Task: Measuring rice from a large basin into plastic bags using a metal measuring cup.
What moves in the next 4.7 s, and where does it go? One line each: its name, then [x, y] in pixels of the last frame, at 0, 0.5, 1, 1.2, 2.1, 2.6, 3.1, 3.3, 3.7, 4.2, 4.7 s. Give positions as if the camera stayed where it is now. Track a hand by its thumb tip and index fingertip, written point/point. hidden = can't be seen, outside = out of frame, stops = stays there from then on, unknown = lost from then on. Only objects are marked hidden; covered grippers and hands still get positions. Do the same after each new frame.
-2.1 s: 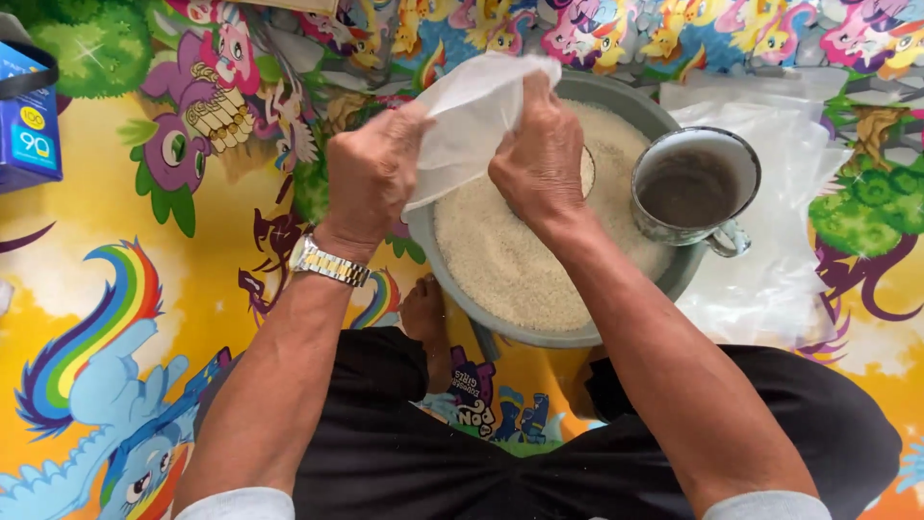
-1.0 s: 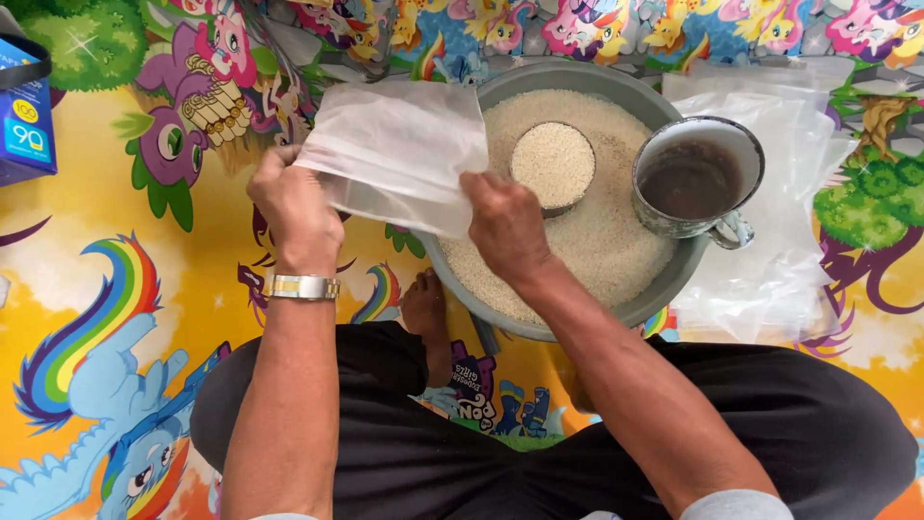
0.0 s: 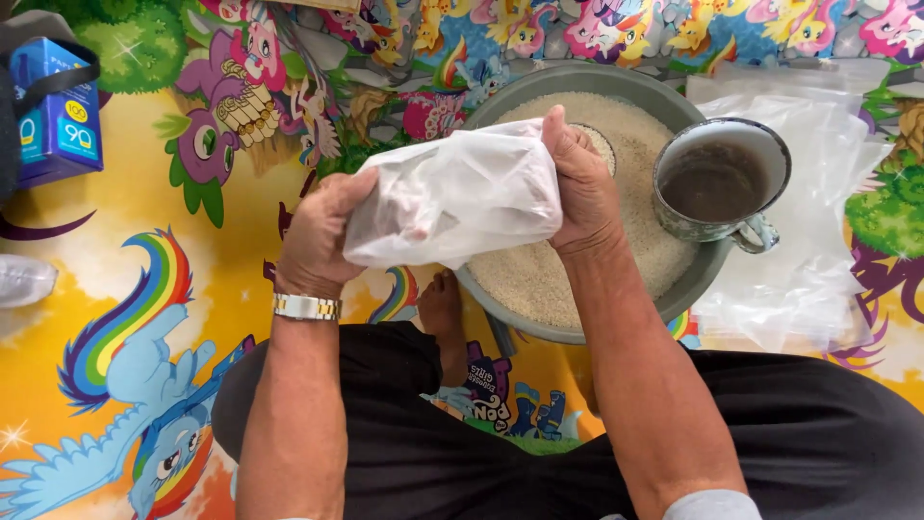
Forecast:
translucent plastic bag: [455, 195] [403, 199] [404, 226] [413, 213] [417, 174] [486, 132] [576, 74] [586, 77] [582, 78] [604, 104] [595, 100]
metal measuring cup: [593, 150] [593, 150] [593, 150] [593, 150] [593, 150] [593, 150] [593, 150] [593, 150] [593, 150] [593, 150] [638, 67]
left hand: [357, 184]/[370, 184] [254, 151]/[310, 152] [310, 201]/[341, 187] [305, 199]/[340, 181] [334, 221]/[309, 172] [405, 158]/[408, 144] [499, 111]/[507, 94] [514, 110]/[520, 102] [522, 94]/[528, 79] [532, 133]/[547, 133] [528, 121]/[539, 120]
right hand: [557, 116]/[556, 170] [532, 164]/[520, 100] [483, 185]/[500, 146] [489, 181]/[491, 151] [511, 158]/[491, 179] [583, 154]/[586, 134] [662, 118]/[654, 106] [647, 126]/[651, 99] [626, 132]/[635, 97] [611, 200]/[605, 173] [546, 196]/[614, 138]

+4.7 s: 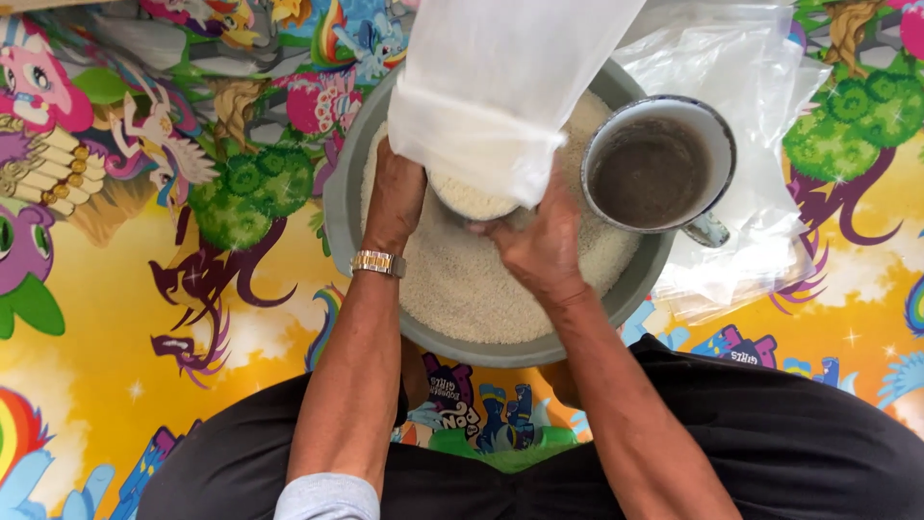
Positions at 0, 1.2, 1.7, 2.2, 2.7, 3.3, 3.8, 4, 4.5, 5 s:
translucent plastic bag: [494, 94] [540, 147] [484, 134] [455, 107] [466, 101] [458, 106] [460, 107] [454, 109] [463, 133] [465, 134]
metal measuring cup: [476, 195] [666, 223] [560, 185] [542, 140] [541, 101] [563, 78] [571, 84] [552, 82] [549, 80] [540, 74]
left hand: [422, 129]/[439, 118] [564, 247]/[623, 254] [464, 203]/[517, 180] [460, 169]/[494, 145] [495, 151]/[523, 124] [460, 165]/[494, 157] [464, 183]/[494, 177] [462, 181]/[476, 176] [459, 196]/[458, 208] [425, 170]/[427, 187]
right hand: [458, 225]/[522, 143] [710, 133]/[634, 109] [572, 134]/[541, 124] [553, 110]/[595, 136] [497, 109]/[601, 80] [548, 54]/[604, 4] [548, 45]/[620, 13] [529, 48]/[597, 14] [508, 46]/[580, 32] [504, 37]/[575, 25]

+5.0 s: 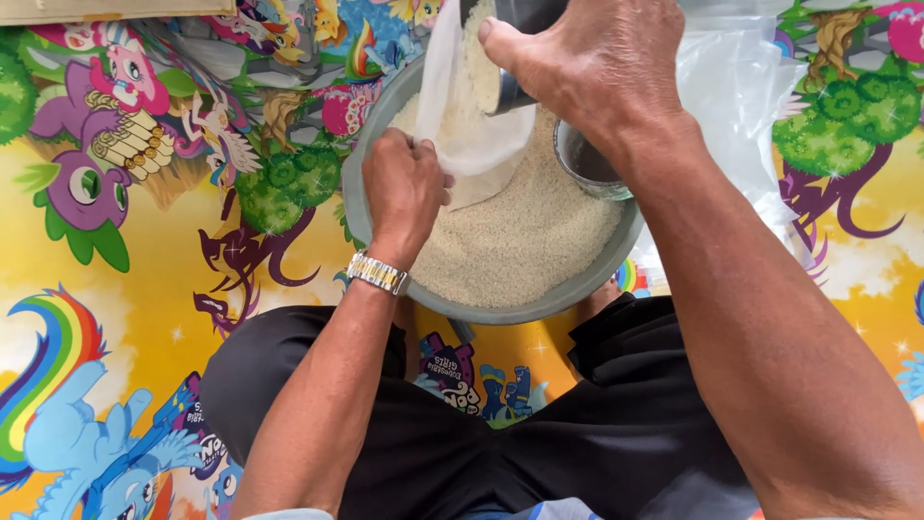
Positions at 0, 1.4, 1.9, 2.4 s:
translucent plastic bag: [465, 118] [451, 110] [442, 124] [474, 127]
left hand: [429, 143]/[431, 158] [547, 164]/[516, 130] [533, 139]/[531, 103] [416, 103]/[380, 99]

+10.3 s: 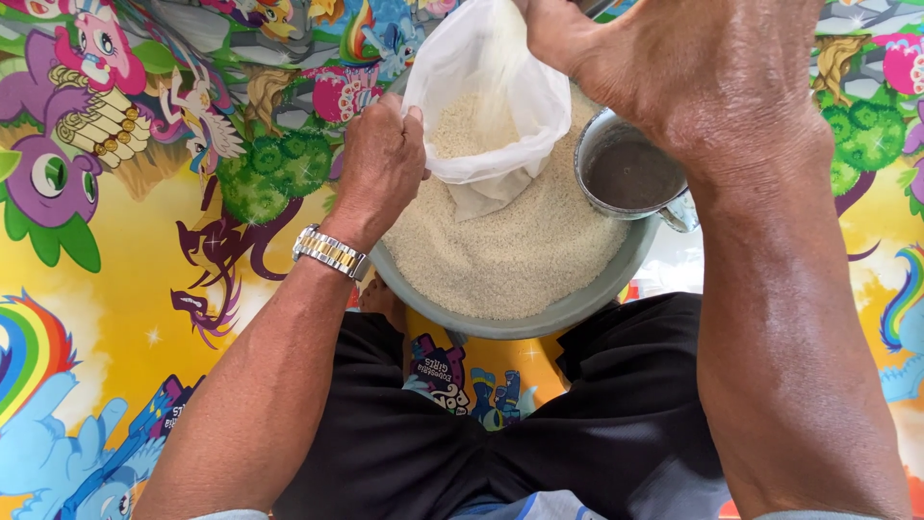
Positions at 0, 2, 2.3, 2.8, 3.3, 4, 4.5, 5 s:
translucent plastic bag: [487, 116] [487, 123] [477, 133] [492, 122] [488, 100] [475, 81] [487, 24] outside
metal measuring cup: [589, 6] hidden [615, 102] [575, 247] stops
left hand: [411, 110]/[416, 129] [414, 85]/[418, 110] [423, 87]/[426, 117] [419, 90]/[426, 110] [429, 98]/[429, 102] [417, 128]/[421, 119] outside outside

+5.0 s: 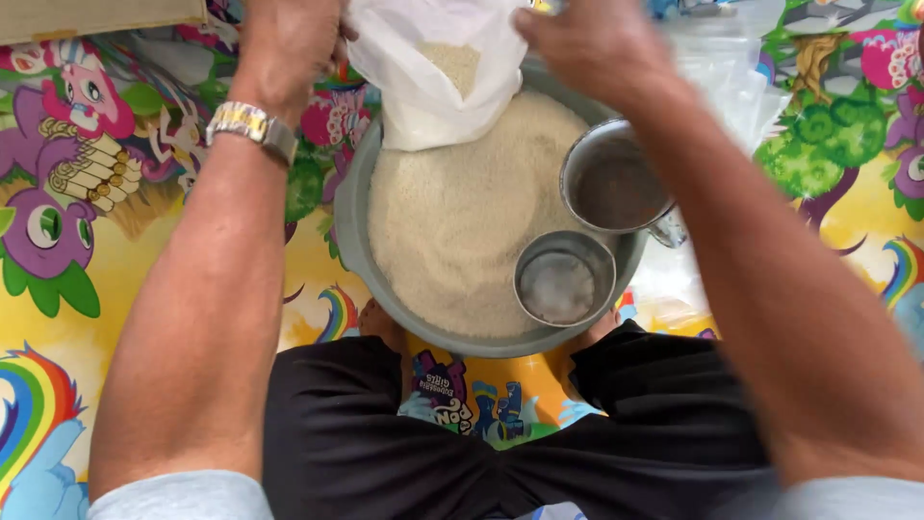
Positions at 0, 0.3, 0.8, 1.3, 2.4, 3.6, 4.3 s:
translucent plastic bag: [440, 72] [425, 94] stops
metal measuring cup: [563, 279] [563, 279] [563, 279] [563, 279] [563, 279] [511, 289] [445, 218]
green-speckled enamel mug: [616, 176] [616, 176] [597, 147] [565, 104] [487, 191] [507, 166] [570, 184]
left hand: outside/[349, 32] [405, 146]/[406, 169] [397, 168]/[400, 171] [424, 217]/[388, 208] [438, 184]/[420, 180] [458, 286]/[473, 223] [421, 233]/[408, 208]
right hand: [525, 26]/[544, 25] [672, 193]/[702, 199] [635, 188]/[648, 223] [559, 177]/[561, 185] [508, 210]/[533, 225] [543, 168]/[562, 189] [639, 212]/[651, 228]

